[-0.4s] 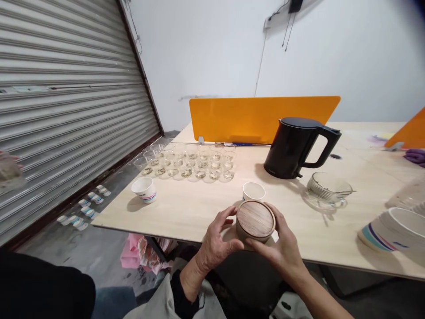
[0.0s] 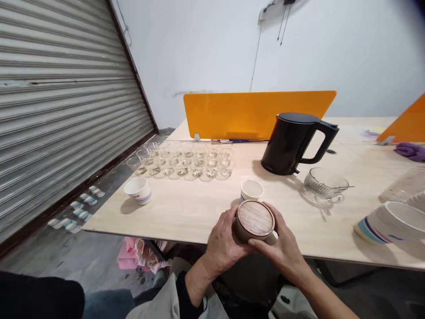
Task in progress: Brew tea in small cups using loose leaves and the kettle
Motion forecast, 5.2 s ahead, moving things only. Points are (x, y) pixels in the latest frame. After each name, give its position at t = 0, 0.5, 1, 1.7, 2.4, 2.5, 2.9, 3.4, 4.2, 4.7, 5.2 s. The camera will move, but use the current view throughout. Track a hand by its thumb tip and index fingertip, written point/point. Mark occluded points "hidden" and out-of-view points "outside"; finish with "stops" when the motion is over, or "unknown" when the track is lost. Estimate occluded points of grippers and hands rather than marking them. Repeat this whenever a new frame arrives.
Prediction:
round wooden lid: (256, 218) (257, 217) (257, 214) (258, 213) (258, 213) (258, 213) (254, 215) (255, 215) (254, 216) (293, 208) (297, 220)
left hand: (261, 249)/(240, 205) (263, 237)/(245, 203) (262, 240)/(244, 202) (261, 241)/(244, 203) (260, 241)/(244, 202) (262, 242)/(244, 201) (256, 230)/(243, 202) (255, 231)/(244, 201) (253, 229)/(243, 205) (261, 242)/(242, 206) (259, 241)/(241, 206)
right hand: (249, 236)/(263, 203) (248, 230)/(262, 198) (273, 209)/(272, 190) (258, 191)/(253, 193) (267, 189)/(258, 182) (273, 191)/(266, 181) (241, 227)/(248, 196) (246, 222)/(249, 195) (245, 222)/(247, 197) (283, 211)/(289, 188) (318, 210)/(334, 202)

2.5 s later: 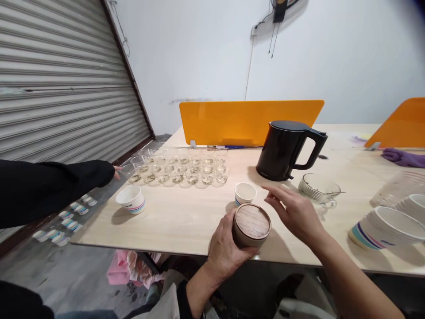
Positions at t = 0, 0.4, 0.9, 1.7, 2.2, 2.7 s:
round wooden lid: (253, 221) (248, 222) (249, 223) (248, 224) (286, 215) (292, 226)
left hand: (257, 251)/(238, 208) (252, 239)/(238, 209) (250, 239)/(239, 208) (248, 237)/(238, 212) (257, 250)/(237, 213) (254, 250)/(236, 213)
right hand: (266, 198)/(260, 188) (235, 236)/(243, 203) (241, 230)/(243, 203) (240, 231)/(241, 205) (277, 218)/(282, 195) (311, 216)/(327, 207)

